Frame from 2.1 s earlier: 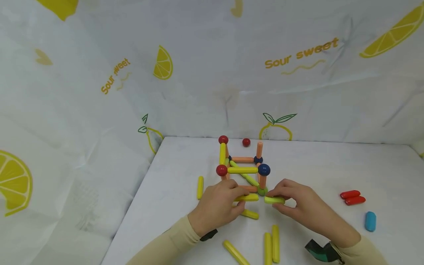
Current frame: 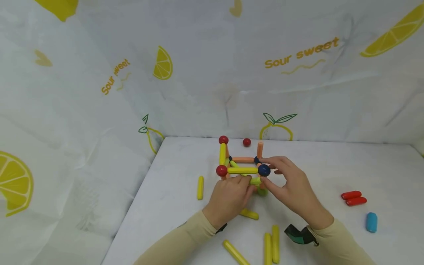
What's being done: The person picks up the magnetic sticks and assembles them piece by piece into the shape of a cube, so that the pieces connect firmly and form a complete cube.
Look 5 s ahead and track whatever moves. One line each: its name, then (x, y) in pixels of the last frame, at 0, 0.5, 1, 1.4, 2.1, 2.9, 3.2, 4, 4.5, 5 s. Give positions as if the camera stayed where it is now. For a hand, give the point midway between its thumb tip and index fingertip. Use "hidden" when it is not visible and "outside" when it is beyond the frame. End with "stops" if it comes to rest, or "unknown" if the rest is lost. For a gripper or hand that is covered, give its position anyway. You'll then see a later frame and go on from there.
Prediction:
left hand: (258, 186) (258, 183) (256, 184) (255, 184) (252, 183) (222, 182) (223, 184) (228, 173) (226, 165) (205, 184)
right hand: (267, 171) (267, 173) (265, 174) (265, 173) (266, 173) (277, 159) (271, 154) (281, 181) (269, 192) (272, 172)

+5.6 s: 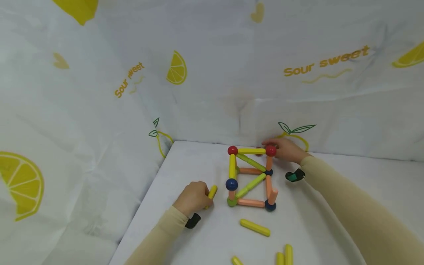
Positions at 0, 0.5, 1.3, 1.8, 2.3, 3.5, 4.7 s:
long yellow magnetic stick: (211, 196) (212, 194) (207, 188) (228, 186) (254, 185) (252, 186) (249, 184)
red magnetic ball: (261, 152) (262, 152) (281, 156) (285, 178) (278, 185) (275, 188) (272, 187)
left hand: (214, 202) (216, 199) (212, 192) (235, 188) (261, 186) (256, 185) (260, 220)
right hand: (271, 149) (266, 152) (285, 157) (289, 180) (284, 187) (280, 190) (291, 187)

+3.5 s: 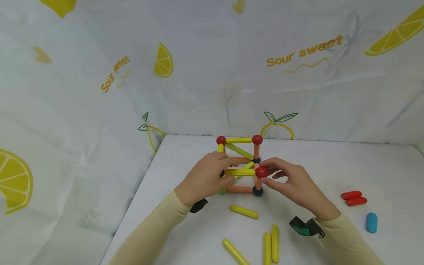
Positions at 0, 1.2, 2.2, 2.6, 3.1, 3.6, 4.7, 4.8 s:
long yellow magnetic stick: (244, 211) (244, 211) (245, 212) (245, 205) (243, 200) (244, 203) (238, 190) (238, 188)
short blue magnetic stick: (372, 222) (372, 222) (312, 211) (290, 206) (265, 203) (267, 200) (252, 190) (251, 188)
left hand: (243, 171) (247, 202) (251, 216) (252, 208) (250, 202) (253, 206) (243, 192) (242, 191)
right hand: (265, 175) (276, 171) unknown

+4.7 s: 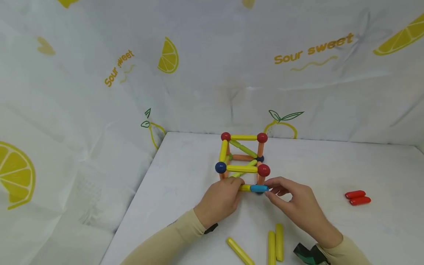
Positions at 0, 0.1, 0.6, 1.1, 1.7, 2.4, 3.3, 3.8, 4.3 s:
magnetic stick cube frame: (243, 163) (243, 163) (243, 163) (243, 163) (244, 163) (243, 164) (243, 164) (251, 163) (258, 161)
long yellow magnetic stick: hidden hidden hidden hidden hidden hidden hidden (240, 152) (256, 150)
short lime green magnetic stick: hidden hidden hidden hidden hidden hidden hidden (231, 153) (242, 144)
long yellow magnetic stick: (242, 169) (242, 169) (242, 169) (242, 169) (242, 169) (242, 169) (243, 169) (240, 164) (237, 154)
red magnetic ball: (264, 170) (264, 170) (264, 170) (264, 170) (265, 170) (264, 171) (264, 171) (258, 177) (241, 169)
long yellow magnetic stick: (242, 188) (243, 186) (243, 184) hidden hidden hidden (234, 180) (235, 173) hidden
short blue magnetic stick: (259, 188) (258, 186) (254, 183) (253, 178) (253, 175) (251, 176) (252, 175) (247, 175) hidden
left hand: (248, 190) (247, 189) (247, 186) (252, 185) (251, 183) (250, 181) (226, 186) (228, 173) (234, 160)
right hand: (269, 191) (268, 189) (267, 187) (269, 173) (266, 173) (264, 174) (269, 151) (282, 167) (286, 183)

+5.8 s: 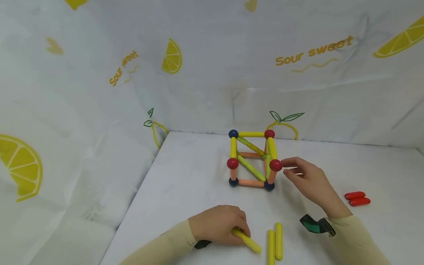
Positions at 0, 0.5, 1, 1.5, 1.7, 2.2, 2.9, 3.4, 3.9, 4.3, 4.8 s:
long yellow magnetic stick: (246, 240) (258, 188) (256, 168) (254, 164) stops
long yellow magnetic stick: (270, 248) (270, 248) (270, 248) (270, 248) (270, 248) (270, 248) (270, 250) (266, 237) (252, 191) stops
short red magnetic stick: (360, 202) (360, 202) (360, 202) (360, 202) (360, 202) (360, 203) (360, 205) (322, 197) (283, 191) (277, 192) (277, 192)
left hand: (252, 241) (263, 191) (261, 170) (258, 166) (258, 166) (273, 209) (277, 247) (270, 234) (259, 194) stops
right hand: (287, 168) (289, 157) (285, 164) (282, 166) (280, 166) (307, 171) (367, 209) (324, 201) (284, 197) (279, 197) (276, 197)

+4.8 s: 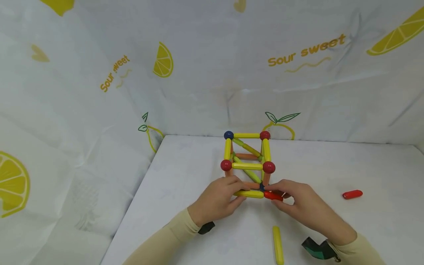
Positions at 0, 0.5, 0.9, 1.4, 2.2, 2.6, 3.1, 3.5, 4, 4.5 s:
long yellow magnetic stick: (249, 194) (250, 199) (250, 200) (247, 188) (249, 183) (248, 182) hidden hidden hidden hidden
short red magnetic stick: (274, 196) (274, 193) (270, 194) (268, 188) (261, 184) (259, 182) (258, 176) (258, 175) (256, 173) (254, 172)
left hand: (257, 195) (258, 201) (259, 204) (255, 191) (250, 184) (253, 184) (260, 182) (259, 181) (257, 179) (256, 177)
right hand: (273, 200) (274, 196) (271, 196) (272, 191) (268, 188) (268, 185) (275, 169) (271, 171) stops

